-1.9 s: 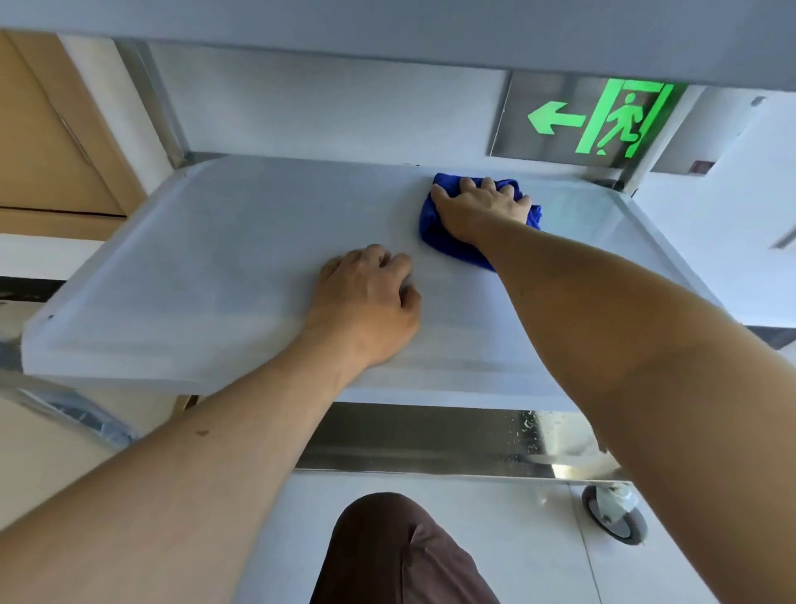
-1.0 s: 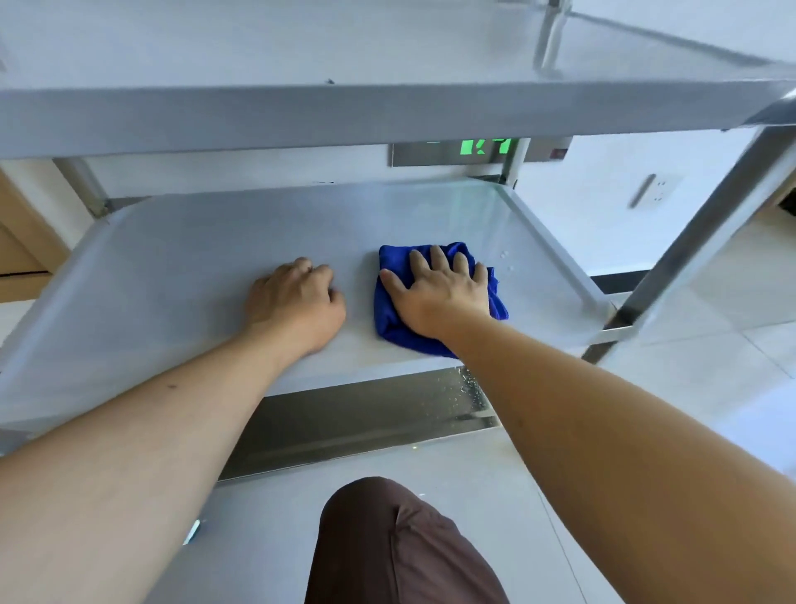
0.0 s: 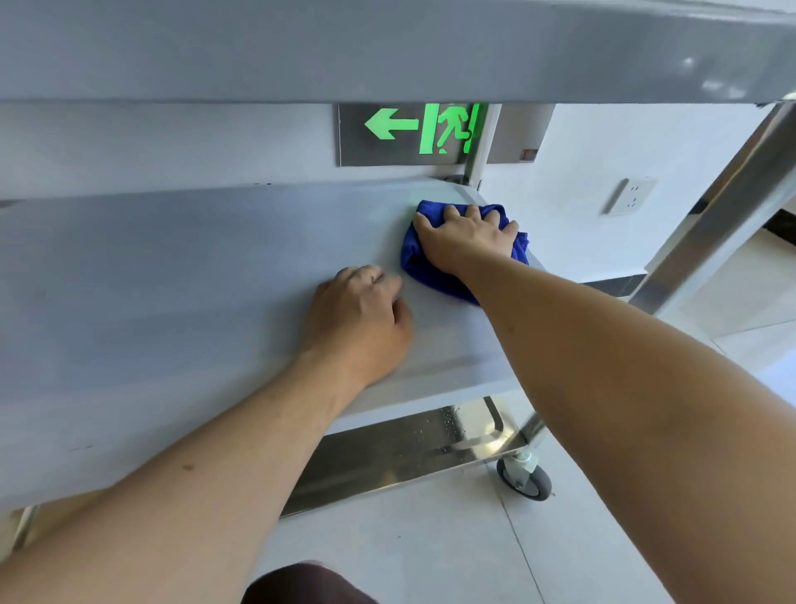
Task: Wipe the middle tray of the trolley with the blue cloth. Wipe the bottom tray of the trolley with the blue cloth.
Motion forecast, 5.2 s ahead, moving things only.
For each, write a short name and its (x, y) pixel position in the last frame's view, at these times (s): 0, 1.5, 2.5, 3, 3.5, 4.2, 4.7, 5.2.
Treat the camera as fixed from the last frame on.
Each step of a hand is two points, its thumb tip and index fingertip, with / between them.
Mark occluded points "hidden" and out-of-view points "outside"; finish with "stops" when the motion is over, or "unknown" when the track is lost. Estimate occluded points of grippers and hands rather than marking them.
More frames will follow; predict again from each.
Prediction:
blue cloth: (460, 249) (254, 230) (52, 325) (311, 285) (493, 308) (280, 386) outside outside
left hand: (395, 297)/(391, 295) (92, 321)/(80, 286) outside (159, 319)/(146, 295) (302, 335)/(283, 304) outside outside outside
right hand: (424, 218)/(452, 222) (182, 222)/(230, 211) outside (236, 272)/(280, 251) (447, 279)/(474, 275) (171, 375)/(252, 328) outside outside/(12, 594)

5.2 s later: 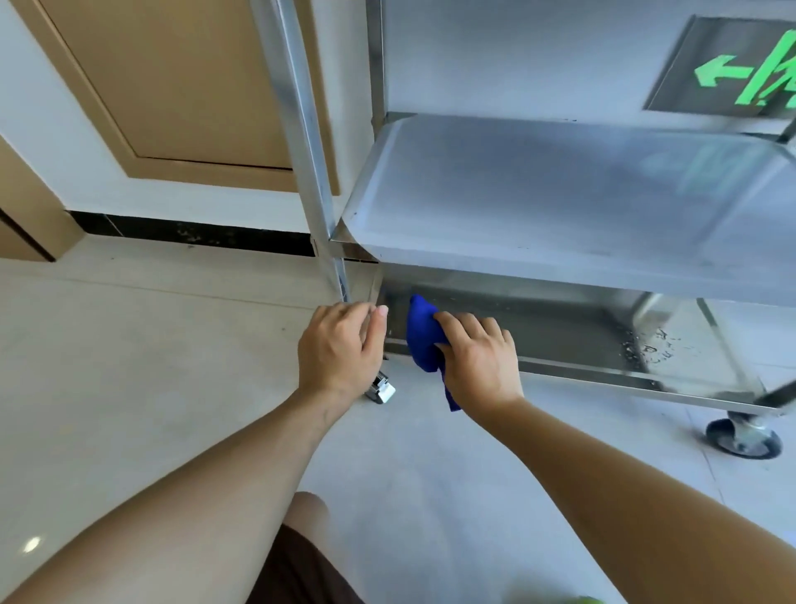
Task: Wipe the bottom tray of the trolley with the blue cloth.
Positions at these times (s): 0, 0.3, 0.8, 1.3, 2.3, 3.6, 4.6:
blue cloth: (432, 345) (446, 348) (429, 341) (426, 303) (415, 268) (485, 320) (485, 272)
left hand: (377, 310)/(371, 325) (389, 338)/(385, 355) (384, 337)/(382, 333) (393, 328)/(385, 308) (398, 330)/(389, 320) (432, 319)/(427, 318) (445, 317)/(426, 318)
right hand: (452, 357)/(445, 326) (462, 338)/(455, 315) (399, 354)/(400, 326) (391, 295)/(402, 273) (398, 279)/(410, 258) (454, 299)/(481, 281) (457, 255)/(483, 242)

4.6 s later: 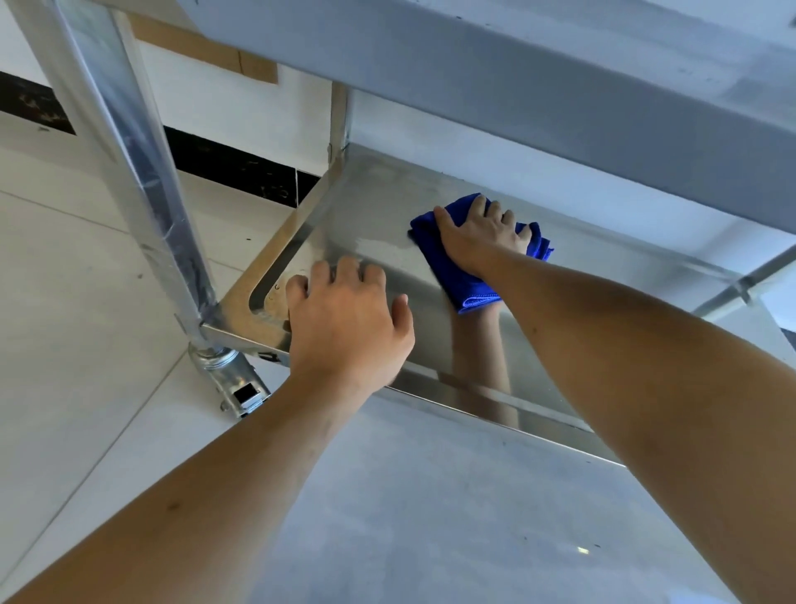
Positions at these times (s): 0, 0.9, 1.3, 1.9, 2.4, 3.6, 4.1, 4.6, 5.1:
blue cloth: (475, 249) (568, 411) (616, 406) (580, 275) (585, 292) (727, 422) (716, 332) (712, 315) (641, 281)
left hand: (397, 298)/(363, 295) (494, 320)/(469, 303) (534, 350)/(519, 340) (539, 348)/(519, 344) (544, 348)/(517, 346) (667, 387)/(635, 380) (687, 398)/(635, 393) (688, 397)/(635, 390) (598, 337)/(561, 307)
right hand: (439, 209)/(480, 204) (517, 391)/(538, 330) (567, 357)/(588, 312) (554, 235)/(576, 229) (556, 254)/(583, 237) (697, 366)/(719, 338) (699, 289)/(714, 285) (699, 279)/(714, 291) (615, 252)/(640, 246)

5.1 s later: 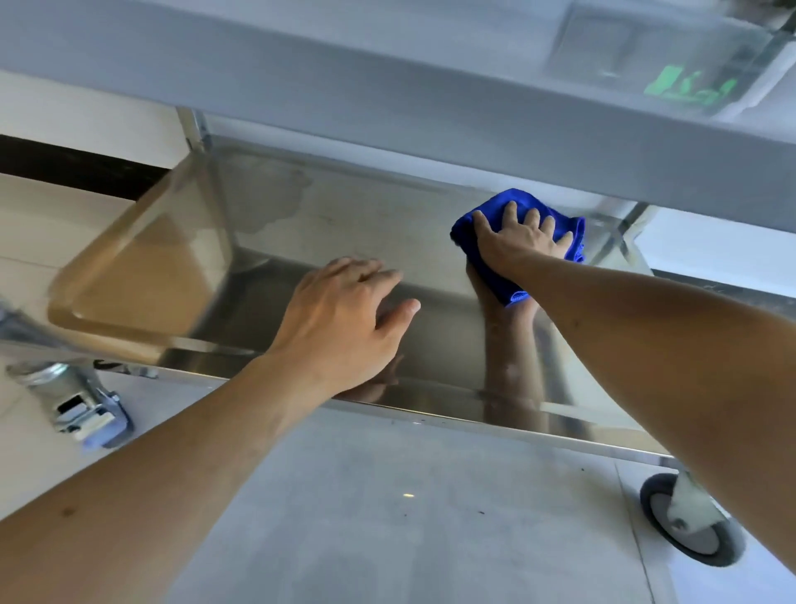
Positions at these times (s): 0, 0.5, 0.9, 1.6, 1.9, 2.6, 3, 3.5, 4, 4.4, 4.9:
blue cloth: (515, 243) (294, 210) (255, 225) (288, 281) (411, 272) (660, 373) (622, 400) (298, 326) (133, 304) (147, 311) (174, 324)
left hand: (413, 299)/(396, 275) (163, 260)/(167, 237) (100, 243)/(109, 213) (227, 235)/(230, 219) (304, 265)/(301, 242) (496, 337)/(481, 309) (467, 341)/(457, 308) (188, 271)/(194, 239) (3, 256)/(33, 223) (75, 238)/(94, 212) (23, 300)/(50, 273)
right hand: (480, 216)/(515, 207) (216, 188)/(274, 170) (165, 209)/(217, 186) (210, 292)/(226, 235) (346, 263)/(376, 228) (598, 345)/(628, 314) (549, 378)/(585, 334) (195, 348)/(268, 280) (19, 353)/(51, 271) (37, 372)/(65, 307) (146, 391)/(107, 328)

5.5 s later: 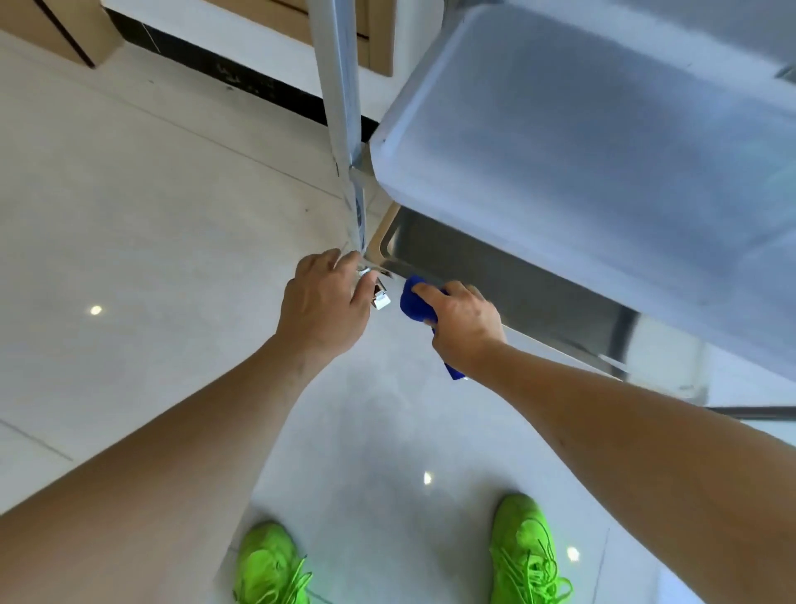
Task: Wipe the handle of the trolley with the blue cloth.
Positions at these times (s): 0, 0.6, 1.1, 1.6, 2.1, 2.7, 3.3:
blue cloth: (430, 318) outside hidden hidden hidden hidden hidden
right hand: (440, 323)/(421, 283) outside unknown

